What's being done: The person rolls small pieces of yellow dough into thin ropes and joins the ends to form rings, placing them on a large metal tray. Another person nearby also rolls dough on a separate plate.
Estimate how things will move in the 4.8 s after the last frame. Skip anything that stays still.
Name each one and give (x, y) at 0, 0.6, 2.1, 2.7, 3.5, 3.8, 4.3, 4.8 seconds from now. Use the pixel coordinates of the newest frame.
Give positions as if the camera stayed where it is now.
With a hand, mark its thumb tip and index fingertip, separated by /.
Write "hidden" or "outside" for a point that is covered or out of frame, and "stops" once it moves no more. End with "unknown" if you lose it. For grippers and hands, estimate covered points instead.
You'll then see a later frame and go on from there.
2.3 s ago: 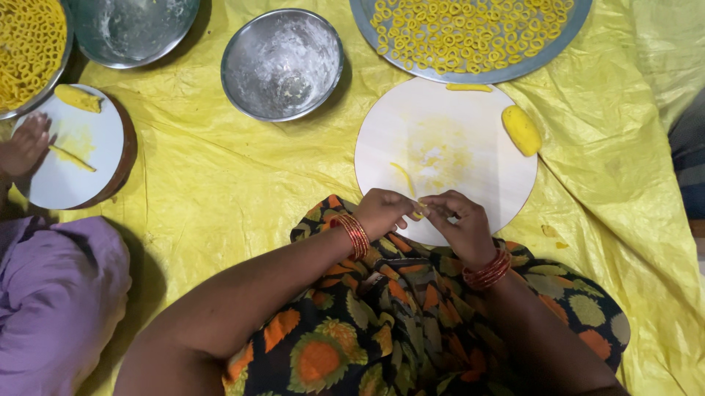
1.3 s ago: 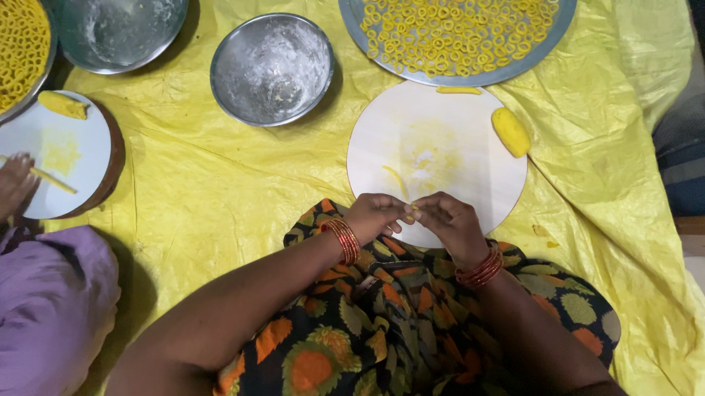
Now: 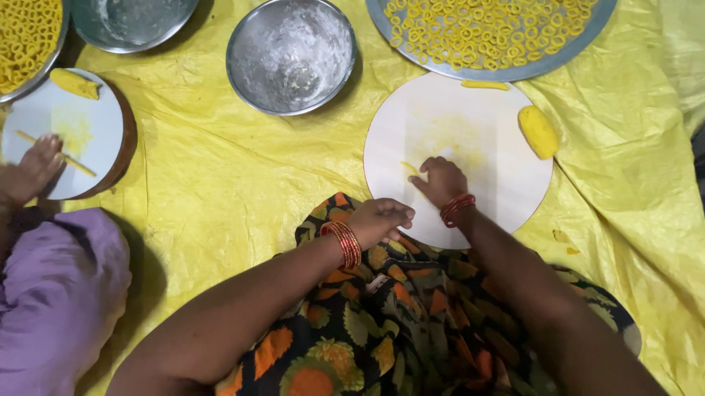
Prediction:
small yellow dough piece: hidden (429, 218) (460, 200) (461, 200) (463, 200) hidden hidden hidden
short thin yellow dough rope: (411, 168) (410, 205) (396, 235) (396, 230) hidden hidden (395, 196) (388, 184)
left hand: (409, 214)/(411, 215) (407, 215)/(405, 192) (411, 217)/(414, 218) (408, 214)/(411, 214) (409, 216)/(413, 212) (408, 216)/(411, 212) (411, 208)/(391, 177) (413, 212)/(397, 182)
right hand: (414, 179)/(425, 172) (421, 209)/(418, 212) (464, 197)/(459, 198) (446, 228)/(465, 191) (442, 257)/(457, 215) (445, 234)/(467, 196) (443, 237)/(462, 195) (435, 238)/(456, 198)

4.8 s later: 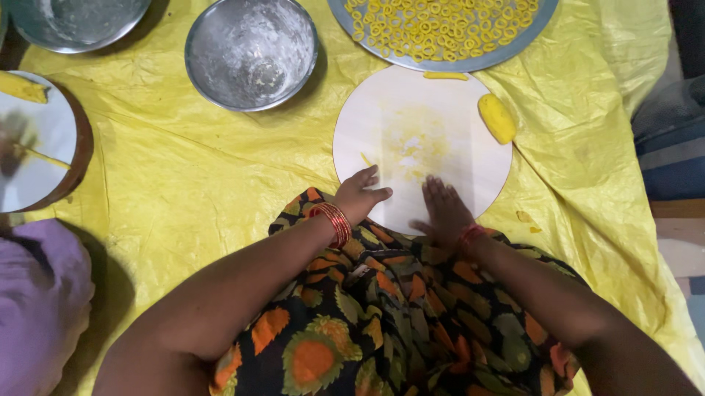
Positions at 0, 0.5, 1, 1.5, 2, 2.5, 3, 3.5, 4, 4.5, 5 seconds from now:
small yellow dough piece: hidden hidden (426, 196) (407, 192) (402, 192) (407, 193) (415, 191) (415, 189) (413, 192) (404, 197) (405, 200)
left hand: (390, 192)/(373, 167) (390, 194)/(376, 171) (391, 195)/(384, 183) (395, 210)/(396, 207) (389, 185)/(388, 185) (390, 184)/(395, 180) (394, 194)/(398, 178) (396, 191)/(400, 178) (399, 192)/(402, 185) (399, 196)/(401, 191) (399, 196)/(400, 196)
right hand: (411, 220)/(427, 182) (410, 226)/(421, 187) (438, 201)/(436, 190) (420, 198)/(421, 194) (409, 211)/(408, 192) (422, 200)/(420, 192) (426, 194)/(427, 184) (426, 192)/(427, 184) (423, 190)/(422, 184) (414, 197)/(409, 193) (406, 204)/(410, 195)

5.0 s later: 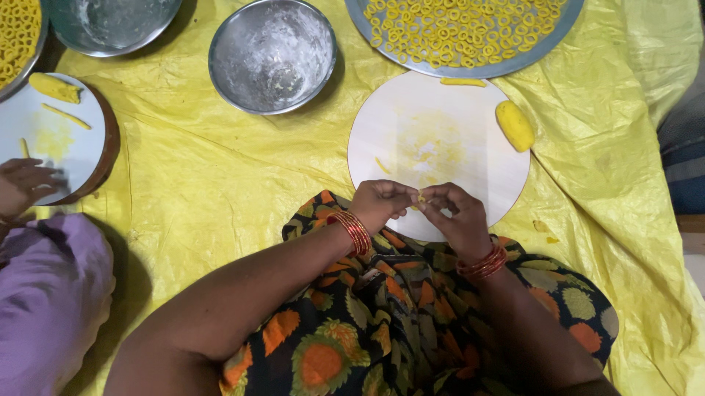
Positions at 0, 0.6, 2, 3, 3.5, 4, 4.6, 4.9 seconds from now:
left hand: (414, 197)/(415, 197) (412, 201)/(412, 201) (413, 205)/(412, 205) (410, 202)/(409, 206) (412, 209)/(411, 208) stops

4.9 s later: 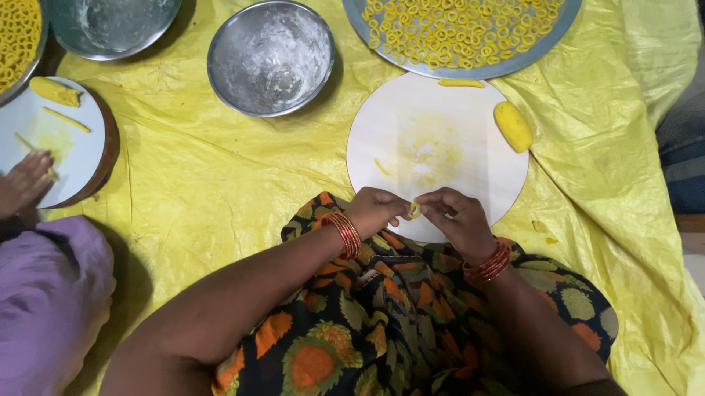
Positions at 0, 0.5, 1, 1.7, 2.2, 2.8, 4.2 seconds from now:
small yellow dough piece: (414, 210) (415, 213) (414, 211) (411, 211) (411, 207) (418, 216) (468, 185)
left hand: (410, 208)/(410, 212) (412, 213)/(409, 214) (412, 207)/(410, 210) (408, 203)/(408, 203) (406, 203)/(410, 199) (407, 202)/(401, 194) (391, 189)/(388, 178)
right hand: (424, 210)/(419, 202) (423, 213)/(417, 206) (424, 211)/(419, 204) (423, 212)/(419, 203) (428, 206)/(419, 199) (422, 217)/(422, 211) (479, 186)/(477, 183)

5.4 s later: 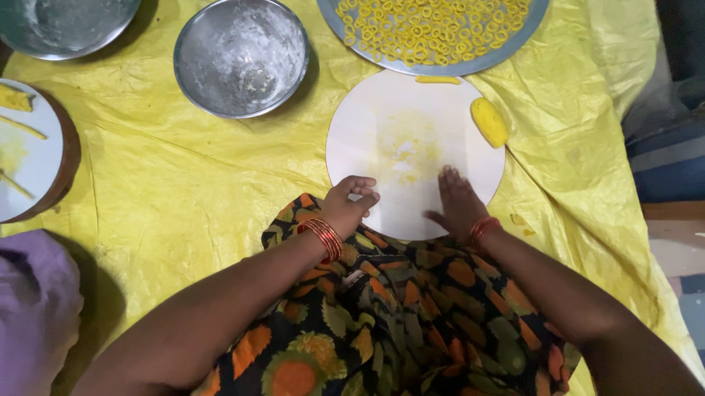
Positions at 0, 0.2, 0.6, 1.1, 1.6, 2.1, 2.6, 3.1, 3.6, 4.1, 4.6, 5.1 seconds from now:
small yellow dough piece: (445, 178) (445, 177) (445, 177) (445, 177) (444, 179) (443, 182) (442, 184) (441, 186) (444, 187) (427, 197) (389, 197) (440, 211)
left hand: (377, 195)/(373, 184) (379, 197)/(376, 186) (378, 197)/(375, 186) (379, 198)/(376, 186) (377, 198)/(374, 187) (378, 197)/(375, 185) (377, 198)/(375, 187) (378, 199)/(376, 187) (379, 200)/(375, 189) (387, 212)/(384, 207) (387, 180)/(390, 167) (416, 204)/(420, 189)
right hand: (425, 210)/(444, 171) (425, 227)/(441, 190) (418, 194)/(439, 157) (419, 225)/(433, 187) (428, 193)/(449, 157) (431, 228)/(443, 188) (417, 190)/(436, 154) (426, 222)/(433, 194) (453, 191)/(452, 187) (431, 198)/(433, 192) (400, 227)/(403, 212) (461, 223)/(458, 208)

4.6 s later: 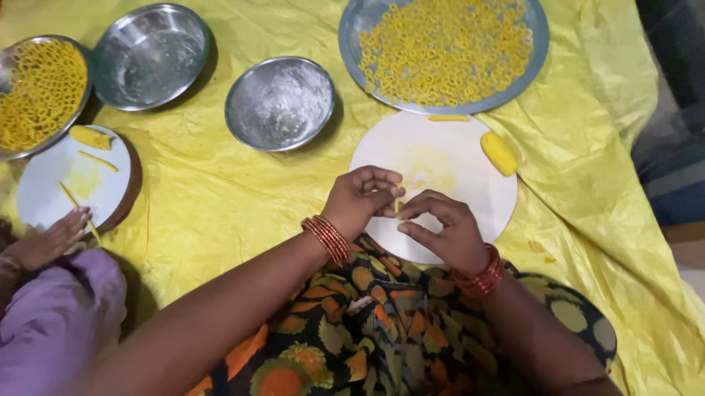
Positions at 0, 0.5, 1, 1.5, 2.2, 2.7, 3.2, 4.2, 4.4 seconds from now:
small yellow dough piece: (397, 206) (438, 215) (425, 223) (428, 220) (419, 223) (415, 228) (411, 230) stops
left hand: (394, 190)/(398, 181) (413, 204)/(419, 194) (401, 215)/(404, 210) (408, 216)/(409, 209) (410, 219)/(415, 214) (410, 226)/(409, 213) (409, 224)/(407, 210) (407, 229)/(408, 224) (406, 228)/(406, 226)
right hand: (404, 229)/(406, 215) (456, 225)/(451, 211) (437, 228)/(432, 216) (439, 221)/(438, 204) (427, 222)/(427, 214) (423, 227)/(423, 220) (417, 232)/(416, 224) (415, 230)/(417, 211) (414, 229)/(417, 211)

